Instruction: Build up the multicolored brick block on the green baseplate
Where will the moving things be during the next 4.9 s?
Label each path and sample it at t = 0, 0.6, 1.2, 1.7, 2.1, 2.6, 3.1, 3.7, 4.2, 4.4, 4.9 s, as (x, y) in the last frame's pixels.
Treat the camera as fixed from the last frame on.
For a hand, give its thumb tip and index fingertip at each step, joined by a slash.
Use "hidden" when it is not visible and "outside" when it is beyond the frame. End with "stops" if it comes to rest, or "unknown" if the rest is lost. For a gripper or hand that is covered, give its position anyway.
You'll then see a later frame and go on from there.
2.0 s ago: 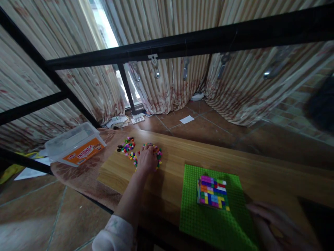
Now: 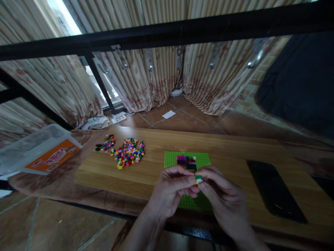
small white brick: (199, 181) (202, 169) (205, 159) (199, 160) (196, 161) (186, 167) (183, 170) (193, 160) (194, 159) (194, 158) hidden
small green brick: (199, 177) (192, 168) (205, 156) (199, 157) (195, 158) (185, 169) hidden hidden hidden hidden hidden
small yellow brick: hidden (188, 168) (183, 157) (159, 157) (162, 159) hidden hidden hidden hidden hidden hidden
left hand: (198, 179)/(192, 177) (191, 174)/(192, 170) (182, 156)/(181, 154) (163, 151)/(163, 151) (168, 151)/(168, 151) (187, 162)/(187, 172) (184, 167)/(180, 176) (170, 156)/(168, 160) stops
right hand: (199, 184)/(195, 178) (191, 171)/(188, 168) (207, 156)/(205, 154) (198, 163)/(194, 158) (196, 165)/(193, 158) (186, 173)/(183, 165) (186, 175)/(181, 169) (195, 161)/(193, 160) (190, 160)/(191, 157) (190, 160)/(192, 155) (189, 157)/(190, 154)

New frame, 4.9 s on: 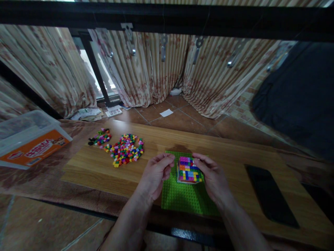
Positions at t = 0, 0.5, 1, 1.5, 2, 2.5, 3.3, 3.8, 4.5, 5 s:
small yellow brick: hidden hidden hidden hidden hidden hidden hidden hidden (169, 162) (181, 164)
left hand: (177, 158)/(173, 162) (179, 158)/(175, 162) (181, 157)/(177, 161) (188, 159)/(179, 169) (193, 162)/(189, 169) (182, 157)/(180, 161) (181, 157)/(179, 160) (181, 158)/(180, 161) (170, 148)/(178, 154) (172, 148)/(188, 151)
right hand: (193, 159)/(193, 156) (192, 159)/(193, 157) (192, 159)/(192, 157) (199, 163)/(195, 157) (195, 167)/(191, 164) (197, 164)/(196, 162) (202, 157)/(201, 156) (195, 159)/(195, 157) (205, 154)/(201, 156) (184, 171)/(182, 163)

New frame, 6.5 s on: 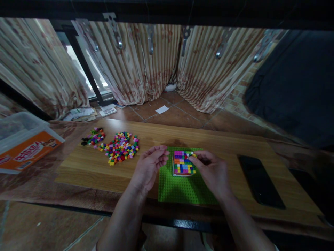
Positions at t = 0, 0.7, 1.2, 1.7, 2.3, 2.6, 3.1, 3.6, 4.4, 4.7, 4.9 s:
small light blue brick: hidden hidden hidden hidden hidden hidden hidden hidden (149, 144) (178, 155) (183, 158)
left hand: (167, 150)/(167, 149) (167, 149)/(167, 149) (169, 150)/(169, 150) (167, 150)/(166, 149) (126, 157)/(130, 155) (130, 159)/(132, 155) (134, 156)/(138, 157) (130, 150)/(133, 145) (151, 147)/(150, 145) (183, 160)/(183, 156) (189, 163)/(187, 159)
right hand: (189, 157)/(192, 155) (194, 154)/(193, 152) (192, 153)/(194, 150) (192, 153)/(193, 151) (198, 151)/(197, 152) (197, 152)/(196, 151) (196, 153)/(196, 152) (197, 152)/(196, 152) (202, 148)/(199, 147) (197, 159)/(195, 153) (189, 168)/(184, 159)

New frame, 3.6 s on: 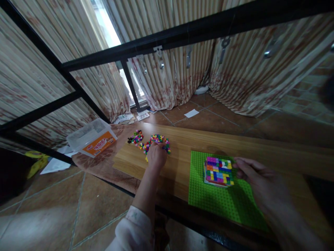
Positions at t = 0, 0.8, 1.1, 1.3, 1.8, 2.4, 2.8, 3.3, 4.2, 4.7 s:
small light blue brick: hidden (181, 146) (212, 160) (218, 163) (230, 161) (225, 164) (225, 164) (225, 164) hidden hidden
left hand: (163, 150)/(165, 146) (184, 149)/(182, 148) (218, 166)/(218, 162) (225, 170)/(222, 166) (213, 156)/(212, 163) (204, 158)/(206, 161) (205, 159)/(207, 162) (205, 159)/(208, 162) (209, 159)/(210, 162) (210, 160)/(211, 162)
right hand: (236, 161)/(234, 160) (242, 157)/(239, 155) (235, 168)/(233, 161) (225, 175)/(220, 165) (233, 165)/(228, 161) (229, 166)/(226, 164) (229, 165)/(226, 164) (227, 164)/(227, 163) (231, 167)/(226, 166) (230, 166)/(225, 165)

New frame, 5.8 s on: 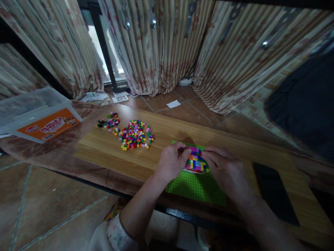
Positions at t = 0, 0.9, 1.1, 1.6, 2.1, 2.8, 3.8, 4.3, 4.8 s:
left hand: (190, 149)/(190, 153) (189, 152)/(190, 156) (189, 152)/(189, 156) (140, 143)/(144, 141) (145, 148)/(146, 145) (174, 154)/(174, 156) (186, 155)/(190, 156) (190, 154)/(188, 154) (193, 154)/(188, 154)
right hand: (205, 156)/(200, 158) (203, 150)/(199, 147) (204, 149)/(200, 146) (223, 152)/(218, 154) (228, 161)/(224, 163) (232, 165)/(225, 165) (220, 154)/(213, 155) (219, 153)/(212, 155) (216, 153)/(209, 153)

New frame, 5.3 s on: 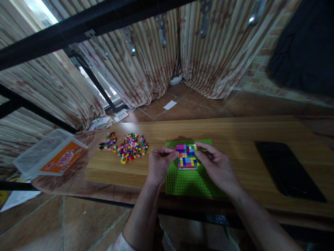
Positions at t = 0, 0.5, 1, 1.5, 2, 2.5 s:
left hand: (181, 153)/(176, 154) (182, 152)/(177, 154) (157, 145)/(157, 150) (144, 156)/(146, 154) (155, 149)/(156, 148) (185, 161)/(181, 160)
right hand: (195, 151)/(193, 145) (194, 153)/(193, 145) (196, 151)/(195, 146) (201, 152)/(199, 147) (205, 149)/(203, 146) (188, 166)/(183, 160)

